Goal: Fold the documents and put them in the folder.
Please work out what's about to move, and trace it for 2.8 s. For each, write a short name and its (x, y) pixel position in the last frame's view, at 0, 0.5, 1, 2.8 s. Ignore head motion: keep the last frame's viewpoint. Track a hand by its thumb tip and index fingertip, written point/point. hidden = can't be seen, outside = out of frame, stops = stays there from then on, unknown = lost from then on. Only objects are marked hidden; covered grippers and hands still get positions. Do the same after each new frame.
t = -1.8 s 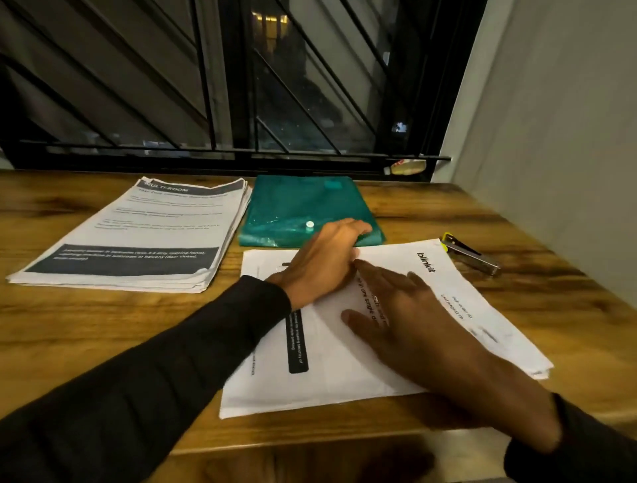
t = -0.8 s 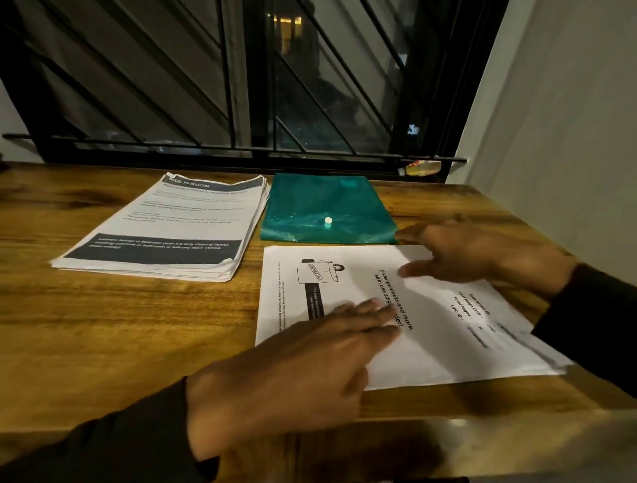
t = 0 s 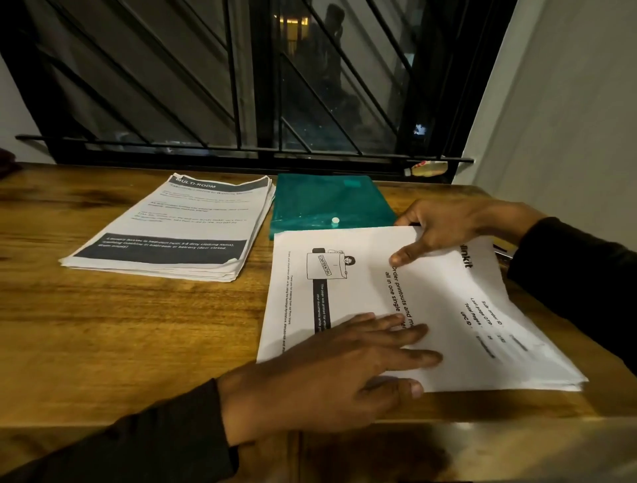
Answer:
white blinkit printed document: (398, 304) (391, 292) (382, 304) (391, 304)
left hand: (423, 381)/(451, 344) (382, 336)/(394, 310) (277, 303)/(263, 279) (314, 308)/(322, 257)
right hand: (392, 266)/(395, 257) (390, 269)/(342, 241) (397, 314)/(363, 271) (425, 286)/(409, 251)

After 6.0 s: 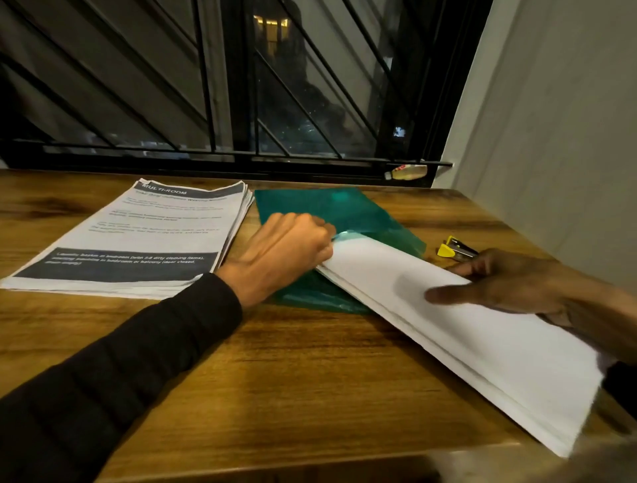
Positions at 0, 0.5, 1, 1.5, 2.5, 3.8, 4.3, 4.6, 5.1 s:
white blinkit printed document: hidden (434, 308) (415, 306) (398, 297) (385, 295) hidden (339, 252) (329, 235) (312, 215)
teal plastic snap folder: hidden (326, 228) (325, 225) (323, 221) (320, 221) (321, 224) (318, 223) (315, 223) (314, 220)

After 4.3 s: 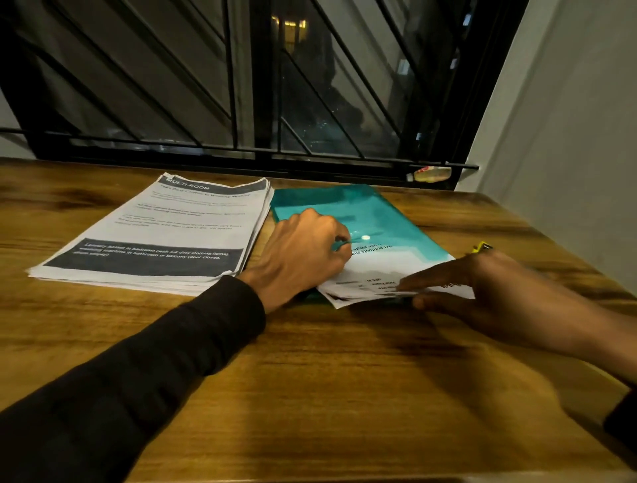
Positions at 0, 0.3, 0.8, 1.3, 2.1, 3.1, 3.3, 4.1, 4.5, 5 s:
white blinkit printed document: (378, 254) (361, 236) (338, 214) (356, 222) stops
MULTI-ROOM document with dark bands: (171, 227) (171, 227) (171, 227) (171, 227) (180, 226) (161, 194) (154, 181) (260, 156) (305, 143) (365, 132)
left hand: (351, 237)/(348, 238) (336, 231)/(323, 253) (331, 219)/(330, 213) (182, 196)/(164, 199) (142, 202)/(129, 200) (88, 170)/(87, 178) (75, 153)/(83, 166) (174, 122)/(187, 137) (206, 98)/(219, 119) (247, 135)/(253, 149)
right hand: (419, 305)/(389, 286) (390, 281)/(370, 269) (351, 253)/(345, 245) (274, 243)/(268, 235) (217, 290)/(215, 262) (242, 261)/(238, 268) (250, 234)/(261, 219) (305, 314)/(299, 292) (346, 381)/(344, 375) (402, 279)/(403, 245)

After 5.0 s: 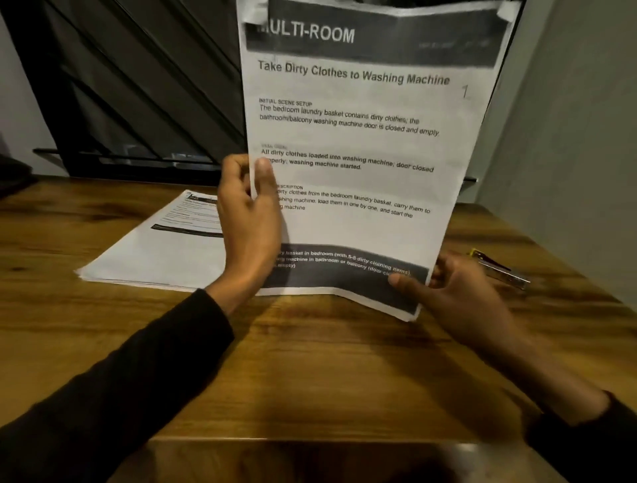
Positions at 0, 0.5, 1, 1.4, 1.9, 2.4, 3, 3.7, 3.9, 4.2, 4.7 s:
MULTI-ROOM document with dark bands: (353, 159) (399, 235) (377, 344) (386, 341) (377, 315) (382, 312) (387, 311) (386, 320) (390, 322) (394, 326) (397, 329)
left hand: (262, 158)/(266, 169) (312, 181)/(314, 194) (357, 272)/(354, 271) (357, 273)/(353, 272) unknown
right hand: (393, 278)/(394, 249) (342, 418)/(346, 414) (383, 347)/(362, 301) (383, 292)/(372, 254) (378, 261)/(378, 257) (364, 259)/(352, 240) (365, 319)/(330, 275) (378, 333)/(346, 288) (376, 337)/(343, 293) (363, 355)/(332, 312) (367, 370)/(330, 325)

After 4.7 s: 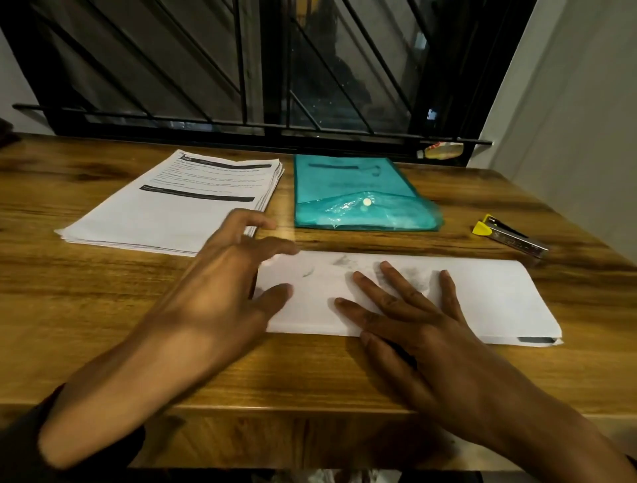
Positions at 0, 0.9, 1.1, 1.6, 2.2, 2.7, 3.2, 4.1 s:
MULTI-ROOM document with dark bands: (403, 297) (400, 295) (404, 295) (422, 295) (476, 260) (484, 274) (507, 295) (498, 304)
teal plastic snap folder: (358, 192) (358, 192) (358, 192) (358, 192) (361, 192) (363, 193) (365, 191) (377, 188)
left hand: (300, 283)/(313, 241) (359, 305)/(366, 241) (343, 316)/(352, 242) (333, 194)/(335, 180) (347, 229)/(365, 226) (359, 211)/(368, 183) (367, 204)/(359, 201) (367, 179)/(366, 185)
right hand: (371, 339)/(331, 292) (410, 276)/(400, 231) (397, 291)/(392, 264) (441, 292)/(425, 266) (476, 244)/(473, 232) (487, 269)/(480, 252) (512, 290)/(497, 262) (486, 287)/(466, 262)

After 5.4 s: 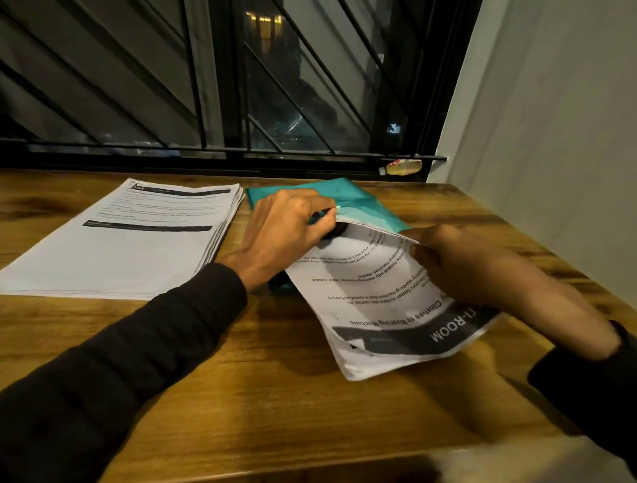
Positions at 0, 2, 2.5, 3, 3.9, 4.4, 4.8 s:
MULTI-ROOM document with dark bands: (388, 289) hidden (354, 267) (339, 243) (314, 213) (308, 201) (308, 201)
teal plastic snap folder: (336, 207) (328, 216) (325, 216) (326, 217) (315, 213) (316, 207) (316, 207)
left hand: (337, 206)/(335, 204) (340, 223)/(337, 224) (338, 222)/(335, 222) (335, 221)/(334, 219) (298, 198)/(299, 197) (150, 195)/(130, 195) (109, 209)/(96, 209)

